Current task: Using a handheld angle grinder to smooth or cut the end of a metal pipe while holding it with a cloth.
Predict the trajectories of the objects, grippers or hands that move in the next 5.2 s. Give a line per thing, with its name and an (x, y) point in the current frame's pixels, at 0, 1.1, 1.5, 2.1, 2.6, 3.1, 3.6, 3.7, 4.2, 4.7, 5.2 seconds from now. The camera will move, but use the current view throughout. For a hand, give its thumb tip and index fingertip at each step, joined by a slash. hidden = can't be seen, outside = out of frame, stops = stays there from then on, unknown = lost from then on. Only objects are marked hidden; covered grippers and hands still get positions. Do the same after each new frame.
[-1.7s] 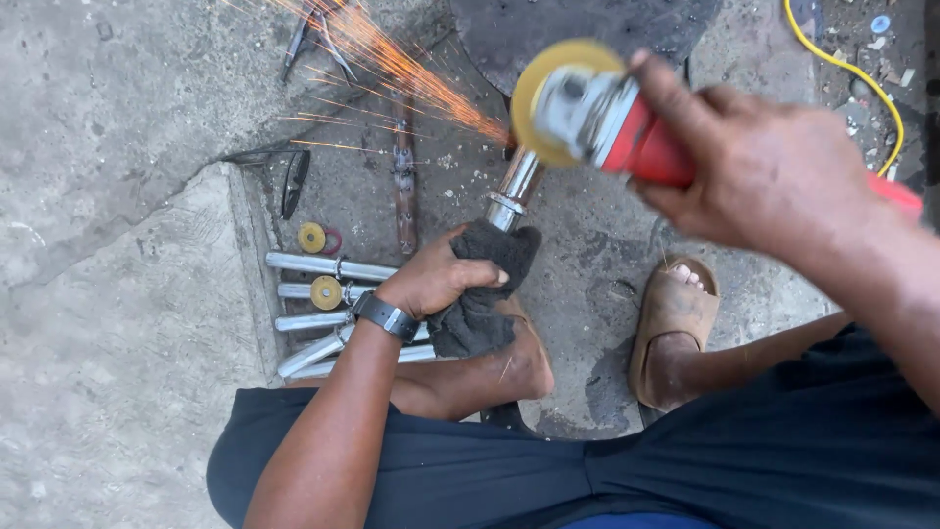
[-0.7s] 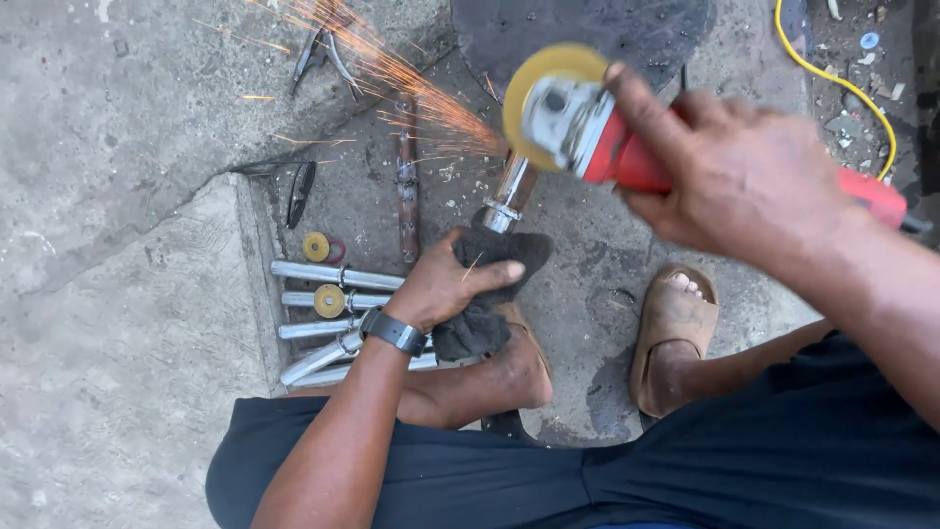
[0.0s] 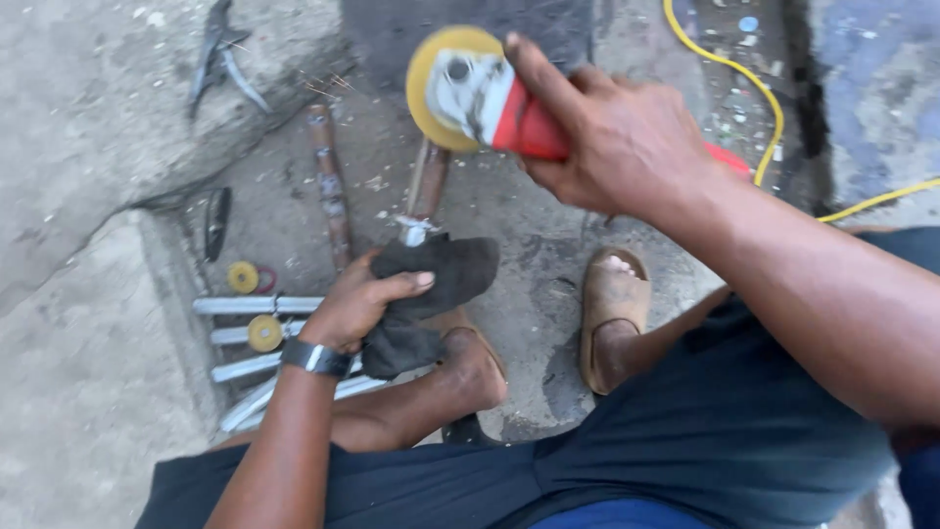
red angle grinder with yellow disc: (532, 122) (526, 141) (537, 108) (511, 184) (518, 189) (520, 177) (519, 164) (531, 105) (533, 80) (532, 85) (535, 98)
shiny metal pipe with collar: (427, 185) (429, 186) (433, 173) (418, 218) (416, 221) (422, 215) (417, 202) (429, 172) (423, 166) (428, 163) (432, 168)
dark grey cloth: (438, 294) (417, 260) (439, 261) (426, 260) (425, 259) (420, 253) (441, 265) (437, 268) (434, 285) (426, 277) (422, 266)
left hand: (431, 276)/(437, 267) (444, 275)/(399, 251) (447, 276)/(398, 252) (431, 282)/(403, 259) (430, 277)/(381, 243) (427, 277)/(382, 255) (429, 281)/(397, 258) (430, 281)/(402, 260) (434, 290)/(443, 270) (433, 289)/(442, 272) (430, 284)/(413, 267)
right hand: (526, 167)/(515, 41) (520, 185)/(505, 62) (527, 161)/(520, 28) (510, 216)/(480, 104) (519, 225)/(490, 113) (520, 211)/(493, 99) (519, 203)/(493, 87) (523, 159)/(516, 23) (522, 138)/outside (519, 148)/(512, 5) (528, 149)/(519, 15)

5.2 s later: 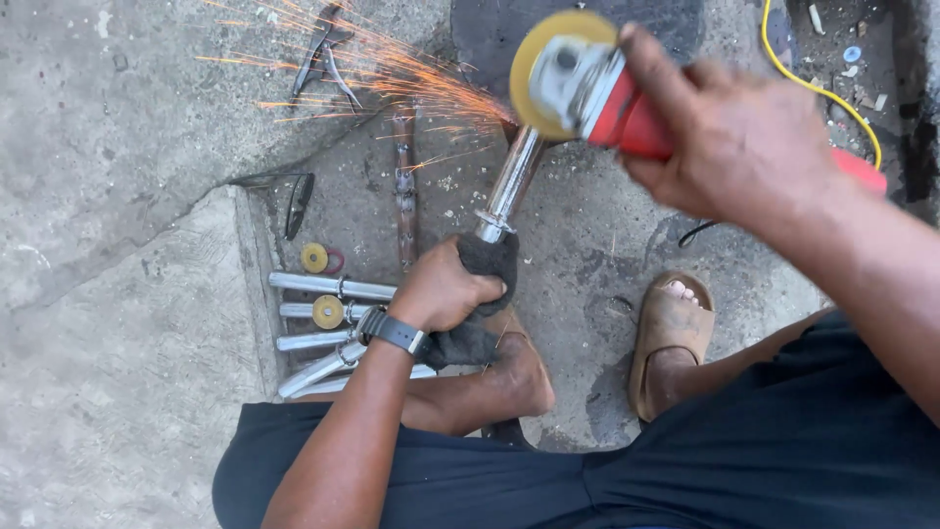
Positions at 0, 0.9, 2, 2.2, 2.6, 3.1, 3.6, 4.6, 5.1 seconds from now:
red angle grinder with yellow disc: (632, 116) (621, 107) (604, 166) (627, 103) (632, 91) (629, 103) (627, 123) (623, 167) (611, 185)
shiny metal pipe with collar: (513, 175) (506, 173) (494, 203) (502, 167) (507, 169) (507, 170) (500, 173) (506, 201) (500, 213)
dark grey cloth: (491, 267) (495, 287) (496, 286) (494, 281) (491, 286) (494, 285) (493, 285) (501, 274) (498, 273)
left hand: (497, 285)/(481, 267) (491, 288)/(500, 287) (478, 279)/(488, 285) (475, 278)/(484, 282) (492, 286)/(501, 284) (486, 284)/(494, 282) (480, 279)/(487, 286) (513, 290)/(512, 287) (510, 288)/(509, 282)
right hand: (617, 164)/(627, 35) (603, 161)/(618, 24) (601, 199)/(595, 84) (607, 157)/(623, 23) (613, 149)/(629, 13) (611, 158)/(627, 23) (611, 173)/(620, 44) (617, 207)/(616, 90) (608, 215)/(602, 107)

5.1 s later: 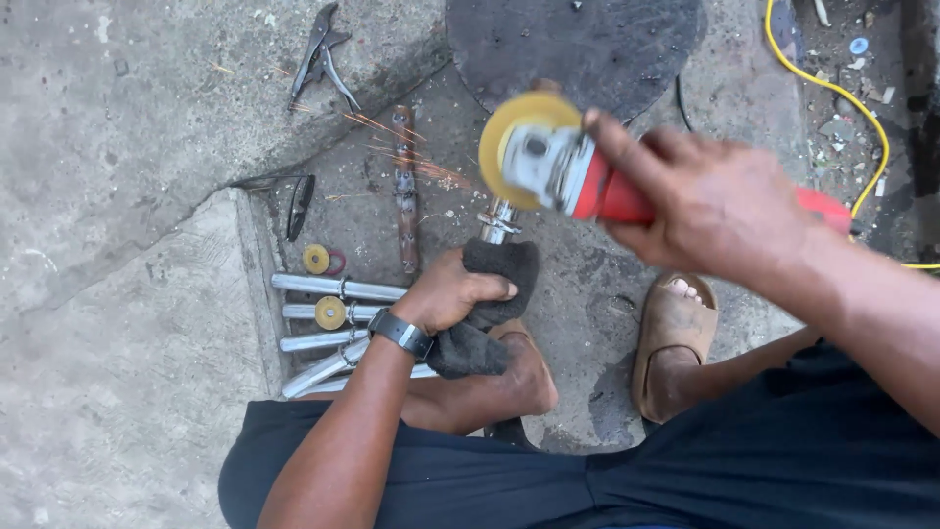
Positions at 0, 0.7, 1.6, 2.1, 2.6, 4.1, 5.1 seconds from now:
red angle grinder with yellow disc: (611, 188) (644, 104) (651, 111) (627, 151) (608, 202) (659, 202) (652, 237)
shiny metal pipe with collar: (501, 216) (521, 174) (522, 172) (518, 190) (510, 228) (571, 214) (554, 124)
dark grey cloth: (499, 276) (498, 271) (507, 277) (504, 263) (508, 259) (576, 255) (573, 258)
left hand: (511, 290)/(510, 285) (513, 287)/(500, 281) (518, 289)/(524, 275) (521, 281)/(494, 257) (526, 279)/(483, 254) (614, 249)/(555, 254) (604, 261)/(554, 249)
right hand: (608, 218)/(601, 110) (624, 159)/(643, 24) (630, 164)/(651, 28) (619, 205)/(620, 81) (608, 241)/(590, 134) (638, 243)/(671, 136) (636, 274)/(658, 164)

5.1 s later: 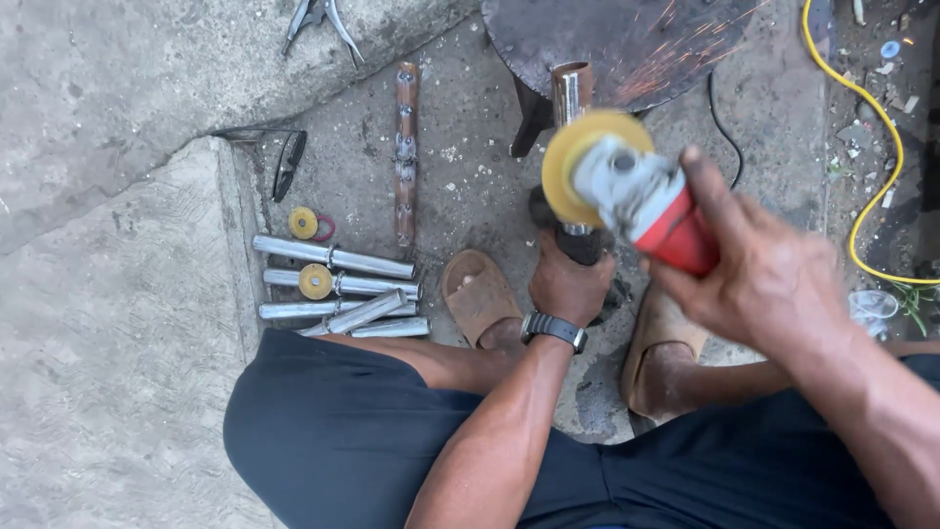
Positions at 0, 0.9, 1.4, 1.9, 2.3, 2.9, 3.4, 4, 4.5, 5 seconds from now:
red angle grinder with yellow disc: (677, 232) (678, 217) (669, 238) (683, 244) (689, 248) (695, 192) (710, 173) (700, 209) (683, 171) (680, 179)
shiny metal pipe with collar: (573, 100) (562, 100) (565, 104) (571, 106) (585, 110) (594, 200) (586, 186) (590, 211) (574, 191) (574, 194)
dark grey cloth: (577, 247) (578, 250) (576, 248) (585, 259) (586, 257) (590, 244) (587, 247) (588, 247) (610, 259) (607, 279)
left hand: (610, 253)/(558, 235) (608, 257)/(581, 225) (606, 254)/(586, 225) (606, 273)/(559, 234) (626, 262)/(558, 231) (633, 257)/(571, 240) (620, 257)/(571, 240) (617, 258)/(569, 244) (612, 275)/(595, 236) (607, 266)/(597, 241)
right hand: (653, 270)/(694, 153) (655, 254)/(697, 139) (649, 272)/(682, 158) (660, 280)/(699, 164) (665, 281)/(708, 163) (664, 238)/(723, 120) (676, 222)/(746, 94) (671, 240)/(727, 122) (653, 223)/(713, 101) (648, 229)/(701, 103)

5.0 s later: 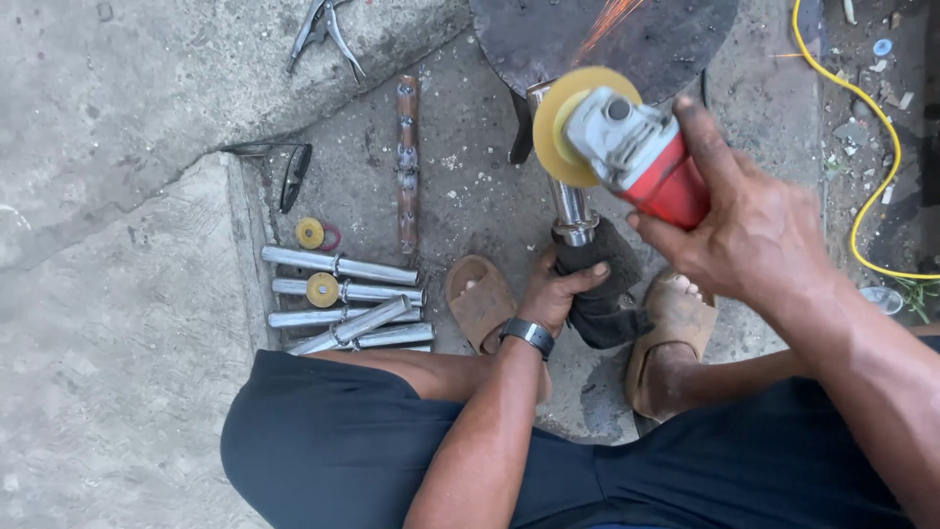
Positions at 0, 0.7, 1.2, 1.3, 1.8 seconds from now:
red angle grinder with yellow disc: (667, 182) (684, 243) (683, 226) (696, 182) (677, 209)
shiny metal pipe with collar: (570, 200) (575, 117) (586, 102) (581, 197) (576, 222)
dark grey cloth: (604, 282) (601, 292) (584, 255) (585, 257) (599, 294)
left hand: (603, 269)/(593, 245) (615, 259)/(599, 239) (624, 252)/(586, 240) (625, 252)/(586, 241) (611, 272)/(607, 259)
right hand: (638, 232)/(683, 109) (658, 278)/(706, 164) (657, 260)/(706, 146) (667, 232)/(726, 109) (640, 257)/(696, 133)

